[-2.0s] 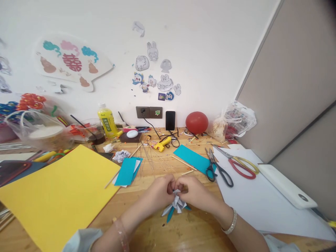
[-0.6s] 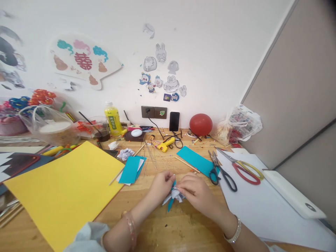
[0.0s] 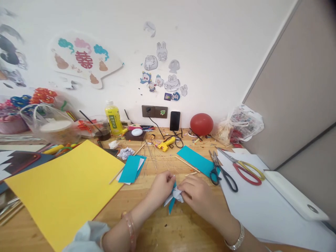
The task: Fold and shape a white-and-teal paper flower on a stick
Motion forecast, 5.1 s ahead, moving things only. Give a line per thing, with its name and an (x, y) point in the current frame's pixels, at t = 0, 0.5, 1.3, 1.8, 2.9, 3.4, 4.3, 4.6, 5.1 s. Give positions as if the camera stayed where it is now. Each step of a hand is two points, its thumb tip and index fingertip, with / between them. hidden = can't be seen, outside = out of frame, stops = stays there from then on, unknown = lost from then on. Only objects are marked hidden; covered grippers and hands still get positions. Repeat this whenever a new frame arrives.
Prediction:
white-and-teal paper flower: (175, 195) (175, 197) (175, 187) (176, 181) (175, 181) (178, 185) (179, 180) (180, 186) (182, 185)
left hand: (175, 177)/(174, 184) (175, 179)/(175, 184) (174, 172)/(171, 178) (180, 184)/(179, 173) (176, 182)/(176, 179) (180, 185)/(181, 183) (176, 175)/(178, 167) (178, 177)/(175, 186) (179, 176)/(180, 185)
right hand: (182, 188)/(178, 195) (182, 188)/(180, 196) (184, 179)/(179, 179) (182, 176)/(178, 176) (183, 175)/(182, 173) (183, 176)/(184, 176) (187, 177)/(183, 178) (185, 181)/(180, 180) (186, 174)/(186, 177)

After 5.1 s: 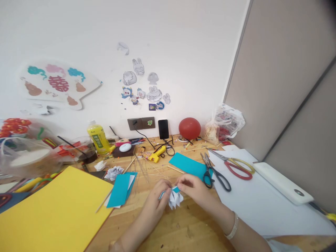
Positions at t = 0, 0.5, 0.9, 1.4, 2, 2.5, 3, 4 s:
white-and-teal paper flower: (175, 197) (178, 197) (176, 199) (175, 201) (174, 199) (175, 203) (175, 204) (175, 207)
left hand: (171, 188)/(173, 198) (176, 192)/(176, 198) (174, 191)/(175, 193) (174, 191)/(175, 190) (173, 190)/(173, 189) (174, 193)/(173, 196) (174, 193)/(173, 192) (177, 197)/(173, 193)
right hand: (178, 184)/(178, 187) (178, 185)/(179, 188) (179, 186)/(178, 189) (177, 190)/(175, 191) (175, 191)/(174, 188) (176, 194)/(178, 195) (175, 194)/(177, 192) (174, 199)/(177, 195)

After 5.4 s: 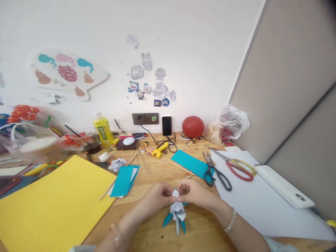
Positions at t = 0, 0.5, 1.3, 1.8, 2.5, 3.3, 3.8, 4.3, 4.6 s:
white-and-teal paper flower: (177, 208) (178, 206) (179, 206) (177, 203) (173, 202) (172, 202) (172, 202) (170, 198) (170, 198)
left hand: (177, 199)/(175, 200) (176, 197)/(175, 197) (175, 197)/(176, 199) (175, 186)/(178, 191) (173, 183)/(170, 194) (175, 184)/(174, 192) (174, 184)/(172, 191) (170, 180)/(170, 188) (170, 180)/(170, 189)
right hand: (174, 203)/(177, 195) (175, 198)/(177, 194) (178, 197)/(177, 194) (178, 193)/(180, 195) (175, 195)/(173, 200) (175, 193)/(175, 198) (176, 196)/(174, 203) (178, 200)/(170, 196) (175, 194)/(172, 198)

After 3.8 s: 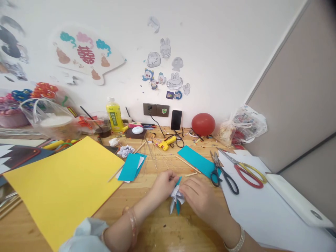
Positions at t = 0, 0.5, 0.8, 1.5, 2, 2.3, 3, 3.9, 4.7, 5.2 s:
white-and-teal paper flower: (176, 195) (175, 191) (175, 191) (176, 192) (177, 192) (176, 191) (174, 191) (180, 179) (179, 179) (179, 183)
left hand: (179, 177)/(177, 184) (176, 173)/(175, 181) (176, 173)/(175, 182) (177, 174)/(176, 182) (177, 174)/(177, 181) (176, 174)/(176, 181) (175, 173)/(173, 180) (179, 173)/(179, 170) (180, 173)/(180, 169) (184, 181)/(185, 173)
right hand: (182, 190)/(178, 196) (183, 194)/(176, 189) (181, 187)/(177, 190) (181, 186)/(177, 191) (183, 185)/(181, 197) (181, 188)/(181, 200) (183, 194)/(171, 185) (182, 180)/(179, 173) (182, 180)/(182, 179) (182, 184)/(182, 186)

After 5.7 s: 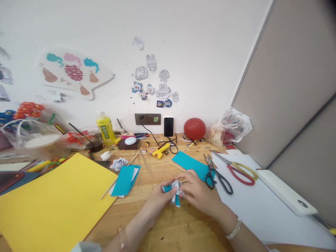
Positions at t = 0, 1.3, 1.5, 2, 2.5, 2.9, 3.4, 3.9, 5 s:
white-and-teal paper flower: (175, 190) (176, 186) (172, 185) (171, 182) (170, 206) (171, 203) (169, 200) (175, 204) (174, 200)
left hand: (180, 187)/(181, 180) (176, 184)/(180, 182) (170, 179)/(173, 181) (170, 180)/(174, 178) (178, 190)/(176, 196) (176, 185)/(174, 193) (172, 179)/(173, 186) (179, 186)/(176, 193) (176, 188)/(178, 184)
right hand: (180, 192)/(179, 196) (180, 189)/(180, 179) (182, 197)/(180, 180) (186, 184)/(184, 184) (182, 193)/(176, 196) (180, 196)/(179, 199) (184, 196)/(179, 200) (185, 193)/(181, 196) (178, 186)/(175, 186)

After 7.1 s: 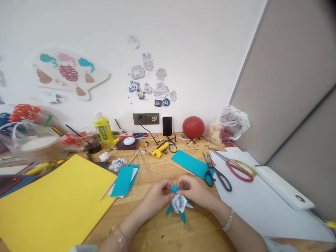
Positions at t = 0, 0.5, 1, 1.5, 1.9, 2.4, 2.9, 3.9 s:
white-and-teal paper flower: (178, 202) (179, 202) (178, 201) (179, 202) (174, 199) (172, 202) stops
left hand: (174, 195)/(175, 194) (173, 194)/(177, 194) (172, 193)/(176, 194) (174, 195)/(175, 194) (175, 181)/(175, 189) (174, 183)/(173, 192) (173, 181)/(171, 191) (172, 180)/(171, 191)
right hand: (178, 194)/(177, 190) (178, 195)/(177, 190) (177, 195)/(175, 190) (179, 196)/(176, 193) (176, 189)/(173, 192) (179, 195)/(172, 194) (176, 191)/(179, 203) (176, 194)/(171, 195)

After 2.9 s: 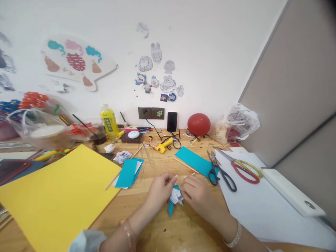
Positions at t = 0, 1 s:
right hand: (180, 186)/(183, 198) (180, 189)/(175, 190)

